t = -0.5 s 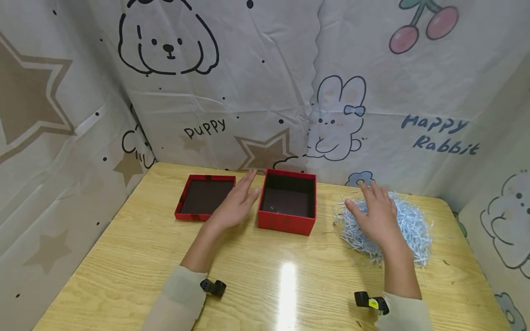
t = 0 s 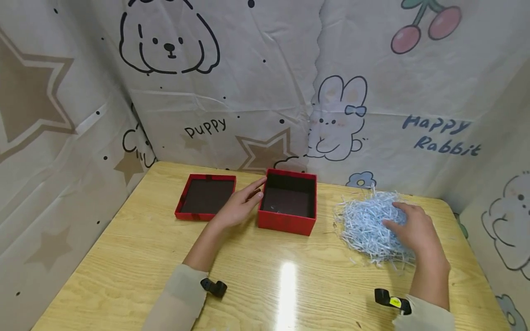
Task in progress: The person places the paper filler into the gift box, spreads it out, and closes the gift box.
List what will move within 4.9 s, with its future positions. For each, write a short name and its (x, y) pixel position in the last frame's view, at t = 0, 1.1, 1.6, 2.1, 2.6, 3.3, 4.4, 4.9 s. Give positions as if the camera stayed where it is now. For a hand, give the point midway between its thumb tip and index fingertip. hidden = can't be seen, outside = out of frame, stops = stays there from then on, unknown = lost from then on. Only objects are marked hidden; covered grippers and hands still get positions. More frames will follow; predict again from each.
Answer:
clump of blue shredded paper: (393, 221) (401, 215) (401, 212) (403, 210) (403, 205) (410, 188) (383, 154) (351, 142)
right hand: (386, 211) (411, 200) (412, 195) (419, 194) (421, 188) (436, 165) (401, 128) (368, 113)

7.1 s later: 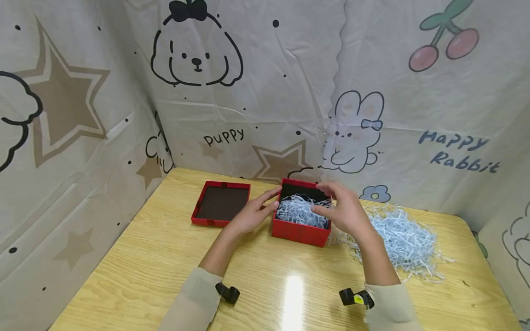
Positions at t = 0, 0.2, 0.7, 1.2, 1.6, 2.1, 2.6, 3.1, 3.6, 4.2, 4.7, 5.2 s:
clump of blue shredded paper: hidden hidden hidden (398, 236) (397, 237) (408, 219) (405, 193) (363, 167) (314, 162) (303, 193) (293, 202) (289, 205)
right hand: (313, 196) (331, 195) (379, 204) (394, 218) (396, 223) (415, 207) (413, 182) (368, 157) (323, 149) (308, 185) (292, 206) (287, 205)

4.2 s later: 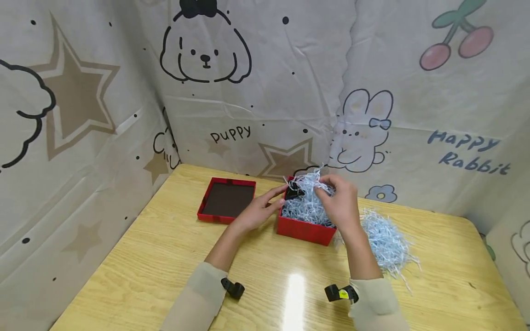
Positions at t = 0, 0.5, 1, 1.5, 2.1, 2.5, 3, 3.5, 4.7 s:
clump of blue shredded paper: (309, 191) (299, 200) (295, 203) hidden hidden hidden hidden hidden hidden
clump of blue shredded paper: (383, 241) (383, 241) (383, 241) (383, 241) (383, 241) (383, 241) (382, 240) (400, 215) (337, 174)
right hand: (315, 184) (298, 204) (292, 203) (329, 196) (402, 211) (391, 221) (382, 221) (407, 203) (344, 160)

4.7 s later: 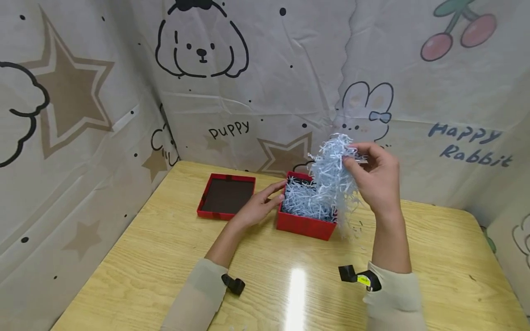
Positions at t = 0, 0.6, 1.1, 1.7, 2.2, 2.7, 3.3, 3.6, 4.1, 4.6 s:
clump of blue shredded paper: (335, 170) (307, 187) (298, 198) (295, 200) (303, 198) (300, 201) (295, 202) (295, 201) (299, 201) (312, 201)
right hand: (344, 155) (315, 176) (304, 194) (299, 195) (307, 186) (295, 192) (290, 202) (293, 203) (297, 193) (343, 190)

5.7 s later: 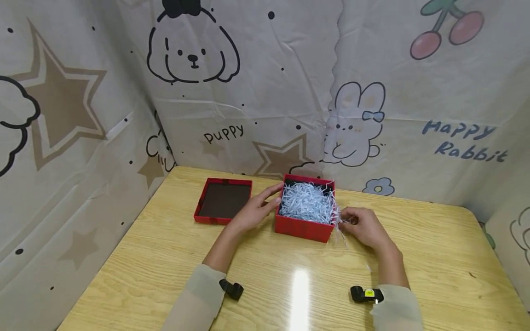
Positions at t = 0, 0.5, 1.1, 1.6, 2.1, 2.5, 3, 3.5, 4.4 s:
clump of blue shredded paper: (308, 202) (309, 202) (303, 201) (295, 205) (303, 202) (303, 202) (292, 205) (291, 206) (298, 204)
right hand: (336, 220) (336, 217) (310, 198) (288, 193) (317, 184) (307, 204) (286, 198) (287, 199) (298, 186)

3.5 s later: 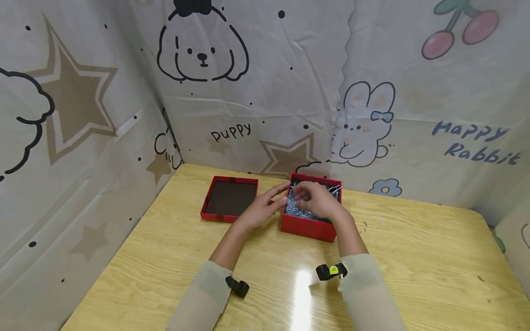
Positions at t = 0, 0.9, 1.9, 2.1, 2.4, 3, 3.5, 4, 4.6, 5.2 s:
red gift box lid: (230, 199) (230, 199) (230, 199) (230, 199) (230, 199) (231, 199) (231, 192) (247, 176) (291, 179) (314, 191)
clump of blue shredded paper: (299, 205) (307, 203) (321, 203) (321, 203) (321, 203) (321, 203) (321, 203) (321, 203) (321, 203) hidden
left hand: (288, 189) (289, 190) (264, 178) (235, 172) (210, 178) (211, 187) (209, 182) (221, 168) (261, 172) (283, 181)
right hand: (293, 198) (305, 186) (292, 178) (279, 179) (259, 190) (252, 209) (253, 201) (273, 188) (321, 185) (341, 196)

